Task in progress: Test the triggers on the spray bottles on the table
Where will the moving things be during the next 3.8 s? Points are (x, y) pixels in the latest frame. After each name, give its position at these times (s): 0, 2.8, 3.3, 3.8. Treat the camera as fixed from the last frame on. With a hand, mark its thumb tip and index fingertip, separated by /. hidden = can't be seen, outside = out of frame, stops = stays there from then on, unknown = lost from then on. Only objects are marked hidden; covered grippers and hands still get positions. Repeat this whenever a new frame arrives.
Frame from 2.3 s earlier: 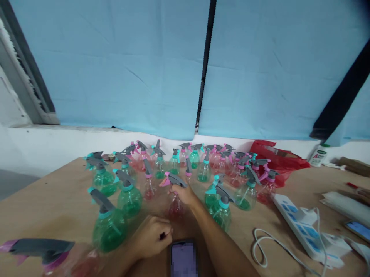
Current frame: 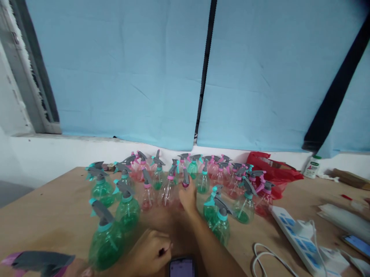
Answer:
pink spray bottle: (186, 190) (181, 210) (179, 210) (183, 200)
right hand: (181, 182)/(183, 174) (174, 198)/(171, 194) (175, 199)/(173, 196) (181, 187)/(184, 178)

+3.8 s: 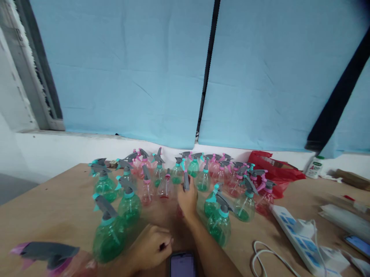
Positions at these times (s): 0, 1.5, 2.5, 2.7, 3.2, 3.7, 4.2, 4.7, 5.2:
pink spray bottle: (184, 197) (185, 186) stops
green spray bottle: (220, 223) (212, 224) (185, 215) (182, 214) (184, 215) (184, 213) (185, 213) (186, 212) (192, 208)
right hand: (182, 184)/(185, 175) (201, 207)/(198, 197) (176, 201)/(169, 200) (175, 201)/(169, 200) (176, 199)/(170, 196) (175, 198)/(171, 200) (176, 199)/(172, 201) (175, 200)/(170, 200) (186, 198)/(188, 185)

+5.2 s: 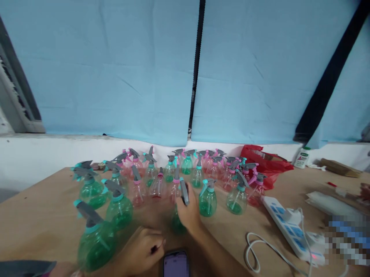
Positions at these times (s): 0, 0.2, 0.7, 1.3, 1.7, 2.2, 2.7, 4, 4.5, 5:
green spray bottle: (182, 209) (185, 204) (188, 196) (186, 192) stops
green spray bottle: (208, 200) (208, 200) (208, 200) (208, 200) (208, 201) (211, 220) (182, 223) (177, 219) (176, 218) (194, 213)
right hand: (178, 198)/(180, 185) (182, 194)/(189, 182) (186, 187)/(194, 177) (200, 205)/(201, 193) (209, 189)/(215, 174) (207, 204)/(205, 192) (178, 206)/(171, 204) (174, 204)/(165, 198) (174, 204)/(167, 200) (195, 204)/(193, 190)

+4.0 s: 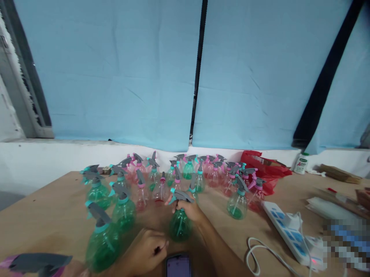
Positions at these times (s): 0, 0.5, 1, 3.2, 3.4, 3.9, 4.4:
green spray bottle: (181, 219) (180, 218) (196, 213) (206, 205) stops
pink spray bottle: (51, 268) (51, 268) (51, 268) (166, 209) (177, 207) (176, 215) (175, 216)
right hand: (178, 206)/(169, 200) (177, 205)/(171, 202) (197, 206)/(195, 193) (171, 176)/(174, 180) (174, 188)/(175, 183) (173, 202)/(169, 203) (173, 205)/(169, 204)

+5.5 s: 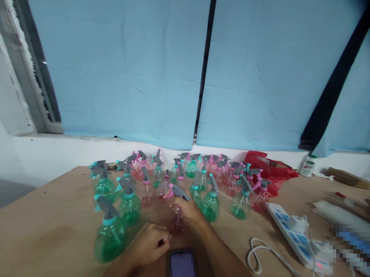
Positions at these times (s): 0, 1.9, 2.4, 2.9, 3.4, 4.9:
pink spray bottle: (177, 212) (66, 268) stops
green spray bottle: (110, 232) (110, 232) (110, 230) (151, 204) (178, 206) (178, 212)
right hand: (175, 202)/(169, 201) outside/(63, 245) (110, 217)/(116, 214) (165, 167)/(166, 173) (174, 185)/(172, 179) (173, 197)/(168, 197)

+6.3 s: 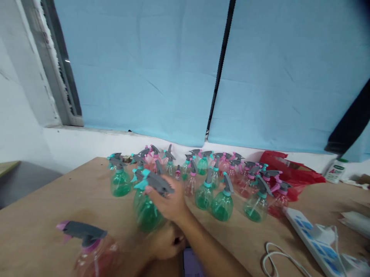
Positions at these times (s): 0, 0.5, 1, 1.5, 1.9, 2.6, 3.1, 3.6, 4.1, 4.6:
green spray bottle: (149, 206) (125, 224) stops
green spray bottle: (140, 176) (140, 176) (140, 176) (156, 191) (189, 198) (192, 206) stops
right hand: (155, 186)/(158, 187) (104, 212)/(117, 208) (146, 176)/(146, 171) (159, 176)/(158, 178) (186, 178)/(188, 176) (184, 190)/(183, 184) (189, 194)/(185, 193) stops

